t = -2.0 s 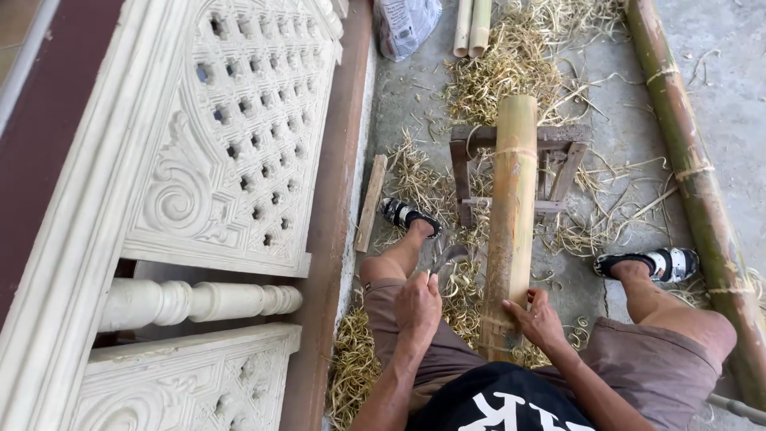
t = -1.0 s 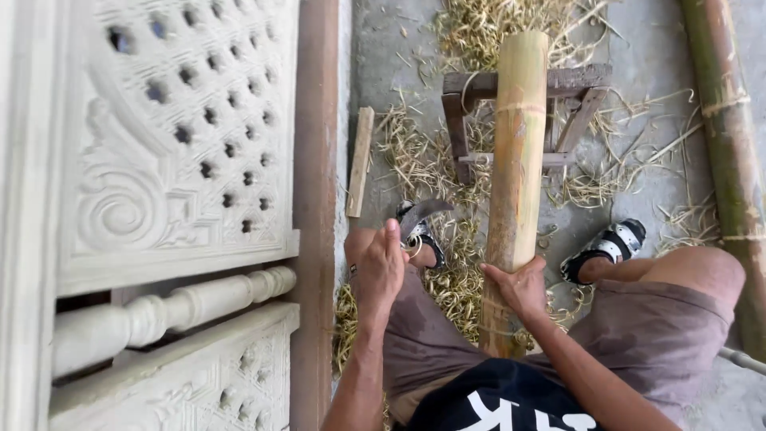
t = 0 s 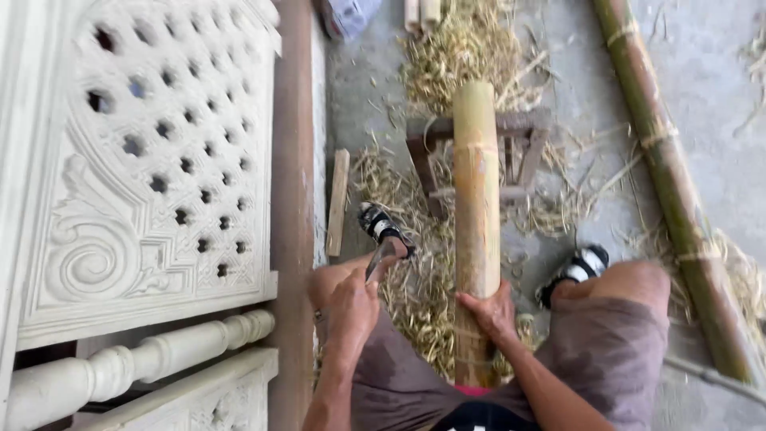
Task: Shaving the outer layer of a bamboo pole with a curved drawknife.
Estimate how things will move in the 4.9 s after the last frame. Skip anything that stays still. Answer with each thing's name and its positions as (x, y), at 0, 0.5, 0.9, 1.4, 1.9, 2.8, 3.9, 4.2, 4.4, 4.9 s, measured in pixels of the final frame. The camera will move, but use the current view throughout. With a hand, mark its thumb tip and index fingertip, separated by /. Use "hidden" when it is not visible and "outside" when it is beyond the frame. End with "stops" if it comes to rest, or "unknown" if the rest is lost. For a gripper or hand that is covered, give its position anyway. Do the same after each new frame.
curved drawknife: (376, 261) (393, 208) (448, 151) (447, 116) (456, 180) (455, 118) (461, 249) (463, 117) (463, 111) (470, 157)
left hand: (370, 276)/(365, 270) (375, 227)/(373, 234) (440, 153)/(428, 171) (441, 124)/(423, 142) (445, 185)/(430, 201) (448, 122)/(431, 139) (454, 247)/(433, 262) (455, 121)/(437, 138) (455, 117)/(436, 131) (461, 164)/(441, 178)
right hand: (455, 296)/(495, 281) (537, 219)/(543, 222) (476, 148)/(482, 147) (469, 120)/(479, 119) (481, 182)/(496, 194) (476, 124)/(486, 121) (492, 263)/(500, 270) (484, 120)/(493, 130) (482, 118)/(494, 120) (489, 163)/(505, 170)

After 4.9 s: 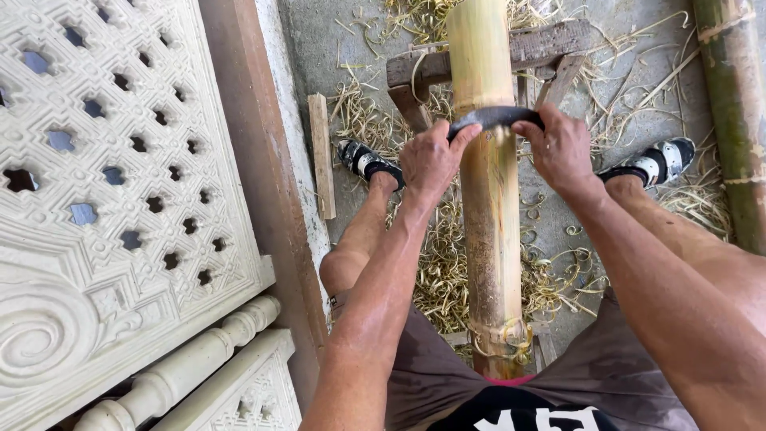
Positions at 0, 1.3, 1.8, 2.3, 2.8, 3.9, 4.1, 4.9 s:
curved drawknife: (487, 117) (483, 58) (490, 153) (490, 323) (485, 93) (487, 278) (479, 168) (488, 169)
left hand: (475, 131)/(449, 149) (473, 74)/(444, 94) (481, 165)/(453, 179) (493, 329)/(458, 327) (474, 106)/(449, 127) (485, 288)/(451, 300) (466, 181)/(443, 198) (477, 181)/(452, 195)
right hand: (513, 124)/(536, 130) (512, 69)/(526, 70) (517, 160)/(538, 165) (524, 332)/(534, 335) (516, 99)/(527, 110) (524, 290)/(532, 291) (514, 169)/(523, 178) (523, 171)/(542, 184)

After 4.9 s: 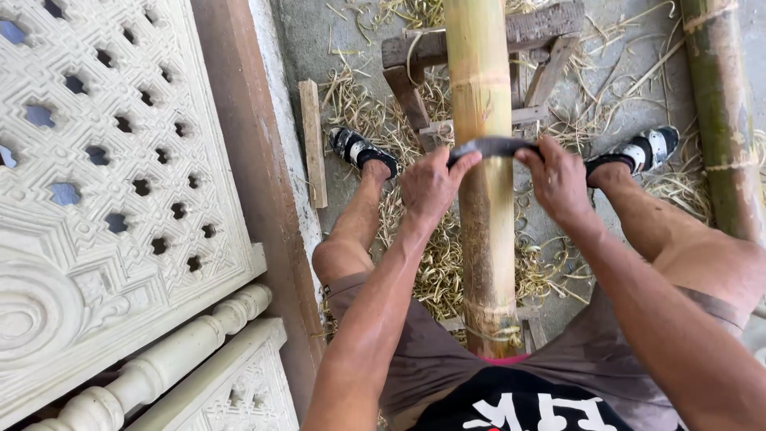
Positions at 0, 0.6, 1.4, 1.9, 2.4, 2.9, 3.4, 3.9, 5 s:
curved drawknife: (486, 147) (471, 168) (472, 79) (479, 226) (461, 127) (457, 53) (467, 137) (475, 291) (485, 248)
left hand: (475, 158)/(450, 174) (459, 176)/(441, 191) (461, 92)/(437, 112) (468, 235)/(443, 244) (444, 138)/(428, 154) (445, 65)/(425, 89) (455, 150)/(433, 166) (463, 296)/(431, 293) (476, 262)/(447, 270)
right hand: (521, 150)/(539, 163) (511, 173)/(524, 180) (505, 83)/(525, 90) (516, 235)/(530, 247) (499, 124)/(514, 137) (495, 51)/(514, 59) (505, 140)/(524, 150) (504, 315)/(521, 323) (521, 258)/(539, 267)

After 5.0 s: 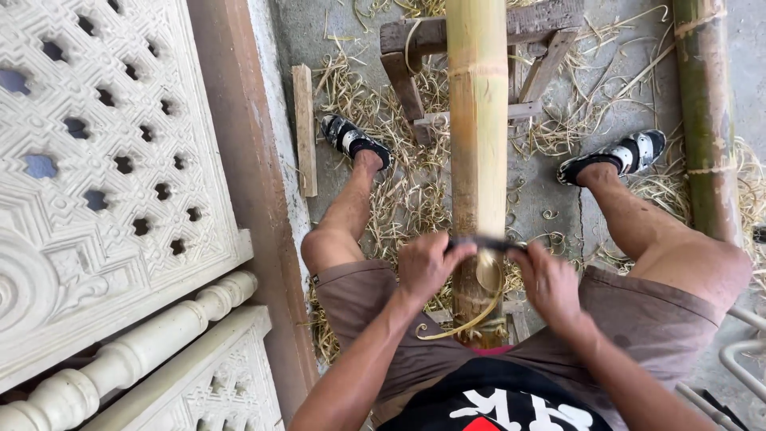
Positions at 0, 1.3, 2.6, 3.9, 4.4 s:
curved drawknife: (480, 242) (462, 81) (465, 91) (355, 212) (409, 208)
thick pale partly shaved bamboo pole: (479, 165) (479, 165) (479, 165) (495, 185) (501, 181)
left hand: (472, 254)/(442, 261) (452, 96)/(433, 114) (455, 102)/(434, 121) (355, 239)/(365, 256) (402, 232)/(402, 249)
right hand: (515, 253)/(530, 263) (494, 83)/(514, 87) (497, 94)/(516, 103) (463, 230)/(510, 222) (475, 239)/(520, 230)

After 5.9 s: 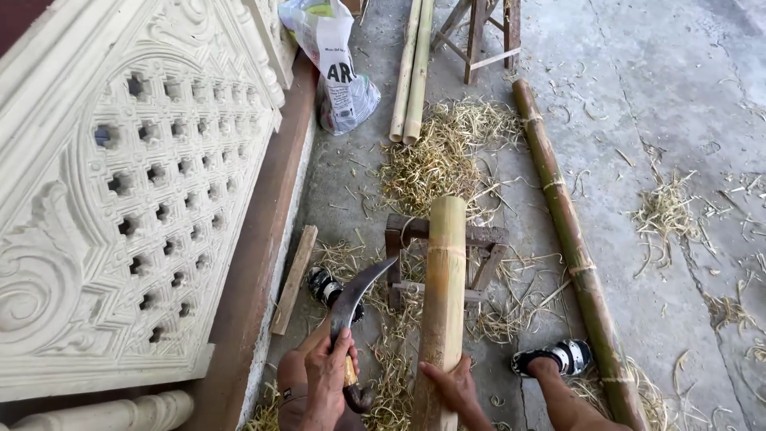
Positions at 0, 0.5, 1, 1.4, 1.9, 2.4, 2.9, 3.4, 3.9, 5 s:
curved drawknife: (345, 308) (426, 312) (438, 230) (440, 242) (445, 297) outside (435, 228) (441, 260) (445, 355) (436, 251)
thick pale partly shaved bamboo pole: (442, 323) (443, 343) stops
left hand: (348, 332)/(351, 343) (415, 321)/(404, 334) (431, 236)/(413, 249) (435, 247)/(414, 257) (437, 304)/(417, 313) outside (430, 230)/(412, 241) (435, 266)/(415, 272) (434, 361)/(414, 369) (432, 255)/(415, 261)
right hand: (427, 365)/(460, 358) (522, 298)/(522, 294) (459, 237)/(466, 239) (458, 252)/(471, 256) (466, 308)/(483, 316) outside (455, 236)/(465, 240) (461, 270)/(472, 272) (474, 365)/(487, 379) (457, 258)/(473, 265)

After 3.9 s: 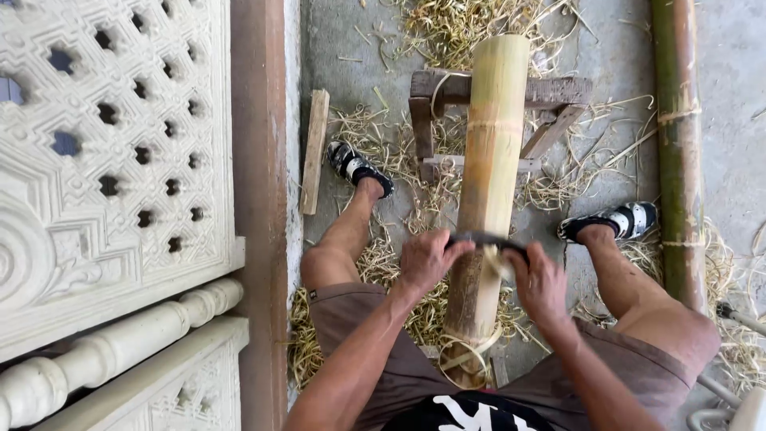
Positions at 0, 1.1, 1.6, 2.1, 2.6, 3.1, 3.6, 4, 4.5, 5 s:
curved drawknife: (480, 239) (483, 115) (478, 151) (469, 220) (489, 115) (474, 281) (475, 179) (478, 148) (463, 315) (486, 158)
left hand: (468, 248)/(444, 253) (477, 123)/(453, 129) (467, 160)/(446, 169) (454, 222)/(438, 225) (480, 122)/(454, 133) (463, 286)/(440, 287) (464, 186)/(443, 194) (467, 160)/(447, 168) (454, 323)/(429, 317) (479, 164)/(458, 172)
right hand: (512, 250)/(524, 264) (510, 125)/(530, 133) (511, 157)/(524, 166) (498, 233)/(503, 235) (512, 119)/(529, 127) (505, 297)/(512, 308) (508, 188)/(517, 198) (507, 159)/(524, 169) (494, 336)/(512, 349) (516, 164)/(525, 168)

